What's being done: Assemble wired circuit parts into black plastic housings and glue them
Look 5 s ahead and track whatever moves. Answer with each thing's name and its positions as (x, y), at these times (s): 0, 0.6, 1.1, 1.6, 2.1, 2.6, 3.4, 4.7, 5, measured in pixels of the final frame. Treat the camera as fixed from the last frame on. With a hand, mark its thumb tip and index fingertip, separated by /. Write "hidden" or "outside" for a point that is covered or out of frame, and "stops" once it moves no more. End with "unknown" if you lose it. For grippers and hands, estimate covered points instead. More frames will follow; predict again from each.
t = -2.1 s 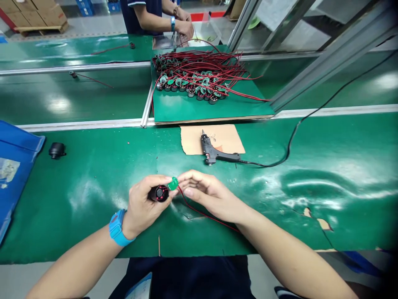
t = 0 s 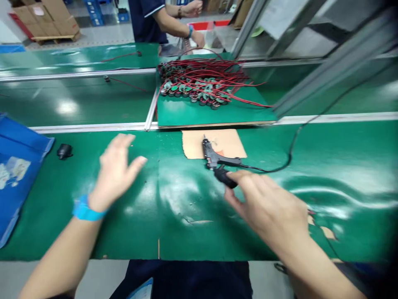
black housing with wired circuit: (225, 177) (341, 159) (341, 159) (341, 159) (341, 159) (341, 159) hidden hidden hidden
black plastic housing: (65, 151) (104, 144) (153, 167) (161, 179) (162, 187) (172, 194) (184, 204) (171, 201) (164, 198)
circuit part with red wires: hidden hidden (210, 113) (166, 177) (166, 185) (173, 193) (185, 203) (171, 199) (164, 199)
left hand: (143, 162)/(135, 143) (113, 146)/(106, 136) (164, 173)/(160, 164) (170, 186)/(170, 174) (173, 196)/(175, 183) (181, 200)/(182, 186) (185, 207)/(189, 197) (182, 203)/(181, 191) (175, 199)/(174, 192)
right hand: (231, 184)/(230, 176) (244, 126)/(242, 124) (205, 113)/(208, 114) (168, 183)/(168, 183) (183, 181)/(177, 175) (196, 195)/(185, 183) (178, 207)/(176, 185) (225, 166)/(218, 150) (226, 162)/(218, 148)

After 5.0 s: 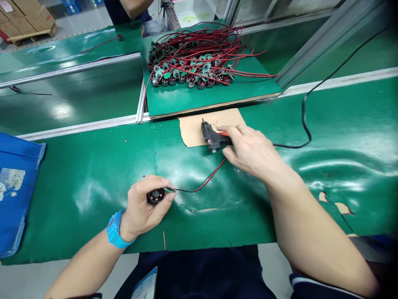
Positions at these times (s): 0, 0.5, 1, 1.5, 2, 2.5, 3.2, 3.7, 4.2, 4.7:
black plastic housing: (155, 196) (142, 178) (141, 173) (141, 173) (139, 174) (150, 185) (168, 184) (168, 184) (166, 183) (163, 181)
circuit part with red wires: (159, 194) (153, 171) (152, 169) (151, 168) (151, 167) (163, 181) (173, 179) (169, 182) (165, 181) (163, 181)
black hot glue gun: (216, 139) (236, 186) (201, 205) (195, 204) (206, 181) (208, 135) (212, 133) stops
left hand: (172, 193)/(168, 186) (154, 170)/(156, 173) (147, 164)/(151, 177) (146, 164)/(150, 177) (146, 164)/(148, 177) (158, 181)/(163, 185) (181, 192)/(178, 168) (175, 188)/(179, 178) (167, 180)/(175, 180) (166, 180)/(173, 176)
right hand: (226, 146)/(216, 132) (211, 194)/(206, 180) (199, 199)/(187, 185) (191, 196)/(189, 187) (203, 177)/(206, 171) (202, 153)/(200, 133) (189, 180)/(181, 180) (184, 190)/(174, 185) (188, 188)/(174, 177) (185, 199)/(175, 184)

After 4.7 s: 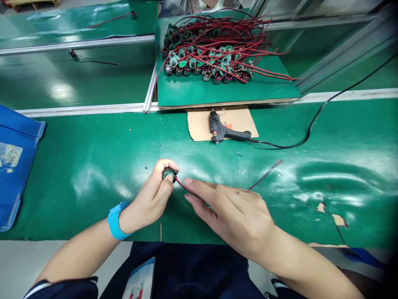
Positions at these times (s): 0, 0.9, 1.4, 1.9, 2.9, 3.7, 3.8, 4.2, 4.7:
blue plastic bin: (14, 159) (14, 159) outside hidden hidden hidden hidden outside outside
left hand: (172, 174)/(179, 171) (170, 180)/(166, 146) outside unknown

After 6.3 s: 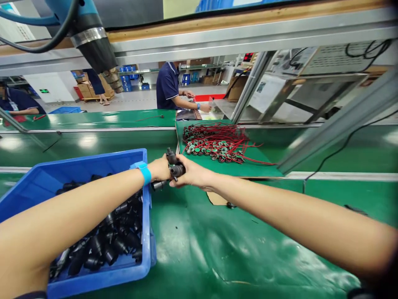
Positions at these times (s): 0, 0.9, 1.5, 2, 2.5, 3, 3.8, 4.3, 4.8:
handful of black housings: (172, 168) (162, 212) stops
handful of black housings: hidden hidden (102, 208) (103, 189) (154, 165) (165, 193) (160, 197) stops
black plastic housing: hidden hidden hidden hidden hidden hidden hidden (171, 168) (162, 175)
left hand: (177, 182)/(178, 167) (134, 189)/(130, 194) (109, 185)/(112, 193) (102, 168)/(114, 175) (152, 144)/(153, 152) (180, 194)/(167, 179) (106, 265)/(111, 236) (178, 167)/(169, 166) (168, 183)/(163, 175)
right hand: (170, 187)/(167, 159) (147, 160)/(142, 157) unknown

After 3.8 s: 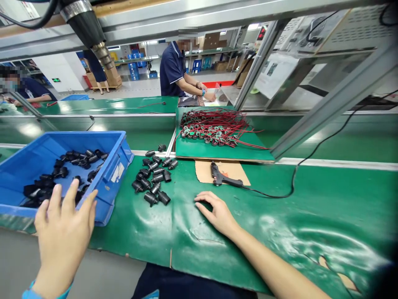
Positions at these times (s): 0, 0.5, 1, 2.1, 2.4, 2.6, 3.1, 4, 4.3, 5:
black plastic housing: hidden (170, 147) (159, 150) (176, 191) (183, 203) (190, 204) (192, 206) (191, 209) (190, 207) (188, 203)
circuit part with red wires: hidden hidden hidden hidden (222, 189) (200, 200) (198, 204) (199, 208) (199, 207) (195, 202)
left hand: (100, 205)/(104, 185) (172, 147)/(165, 146) (160, 157)/(157, 152) (185, 197)/(183, 195) (193, 213)/(192, 203) (193, 216)/(199, 201) (196, 218)/(199, 206) (195, 218)/(196, 209) (192, 213)/(194, 205) (194, 214)/(189, 203)
right hand: (198, 203)/(195, 202) (192, 210)/(191, 204) (200, 201)/(199, 197) unknown

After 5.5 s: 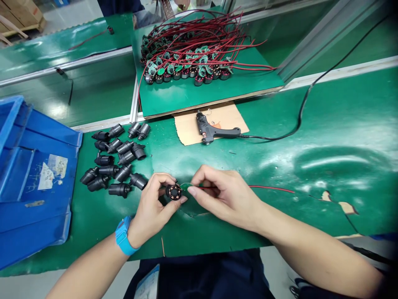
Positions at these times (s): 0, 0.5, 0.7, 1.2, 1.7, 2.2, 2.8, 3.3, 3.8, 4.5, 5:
black plastic housing: (169, 194) (171, 194) (172, 194) (174, 195) (172, 191) (176, 187) (359, 117) (358, 113) stops
circuit part with red wires: (175, 192) (181, 192) (182, 190) (187, 189) (187, 186) (189, 183) (384, 126) (375, 122) stops
black plastic housing: hidden hidden hidden hidden hidden (142, 176) (145, 180) (149, 187) (142, 178) (160, 196) (163, 193)
circuit part with red wires: hidden hidden hidden hidden hidden hidden hidden (215, 76) (165, 110) (171, 196) (170, 192)
left hand: (183, 196)/(175, 186) (180, 192)/(180, 187) (178, 192)/(178, 187) (176, 193)/(180, 189) (177, 192)/(180, 188) (183, 192)/(177, 182) (139, 180)/(148, 171) (161, 181)/(158, 180) (159, 179)/(157, 171) (166, 195)/(167, 185) (176, 198)/(170, 183)
right hand: (189, 189)/(197, 193) (188, 198)/(180, 184) (184, 196)/(178, 182) (178, 198)/(178, 182) (178, 196)/(178, 180) (179, 198)/(179, 183) (361, 118)/(381, 118) (215, 84)/(209, 85) (166, 115)/(166, 112) (180, 207)/(170, 199) (192, 187)/(187, 186)

